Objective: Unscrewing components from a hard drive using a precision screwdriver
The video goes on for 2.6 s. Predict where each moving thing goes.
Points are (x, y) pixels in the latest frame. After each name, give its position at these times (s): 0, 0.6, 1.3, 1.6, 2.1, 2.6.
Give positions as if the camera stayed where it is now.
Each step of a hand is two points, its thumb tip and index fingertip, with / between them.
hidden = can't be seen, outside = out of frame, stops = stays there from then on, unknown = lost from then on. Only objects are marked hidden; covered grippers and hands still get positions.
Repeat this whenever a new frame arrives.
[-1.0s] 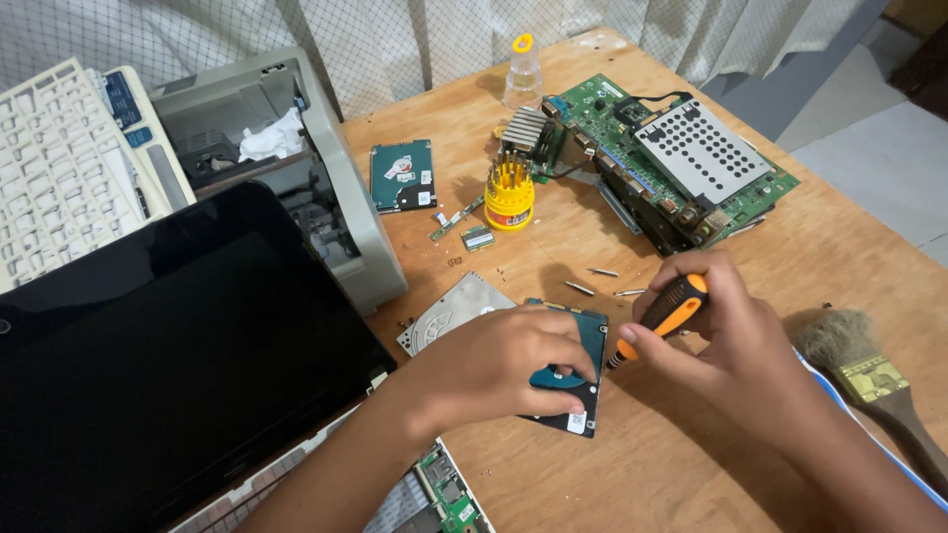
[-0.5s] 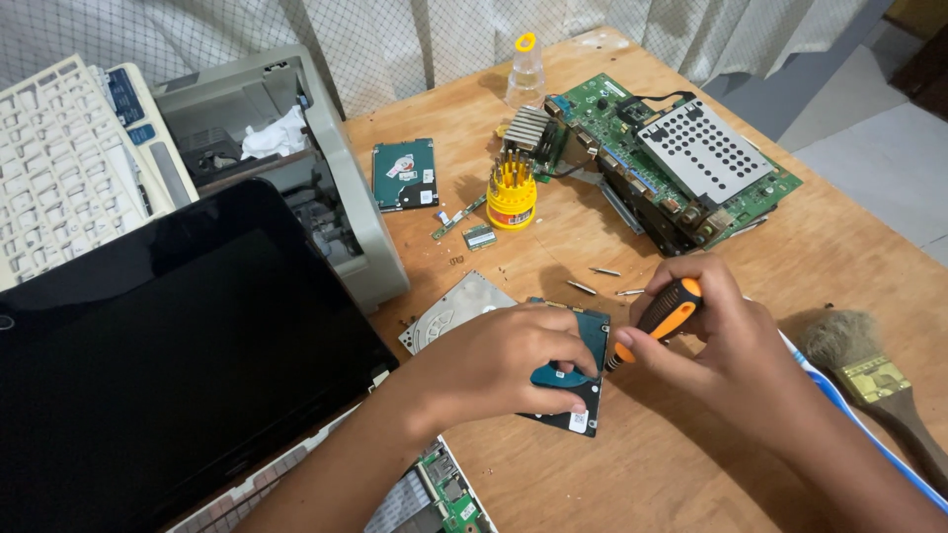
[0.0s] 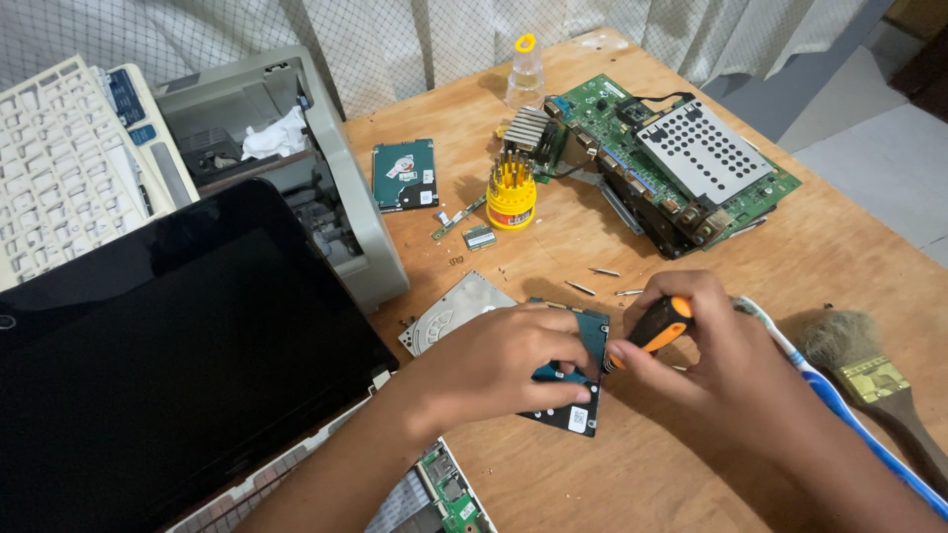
black and orange precision screwdriver: (652, 330) (629, 334) (634, 342) (629, 338) (636, 342) (634, 333)
left hand: (585, 398)/(586, 380) (593, 378)/(623, 356) (602, 381)/(619, 348) (611, 371)/(620, 358) (612, 379)/(628, 347) (609, 368)/(618, 348)
right hand: (618, 354)/(649, 310) (591, 360)/(622, 305) (609, 365)/(621, 321) (622, 364)/(604, 285) (634, 355)/(631, 313) (631, 351)/(626, 299)

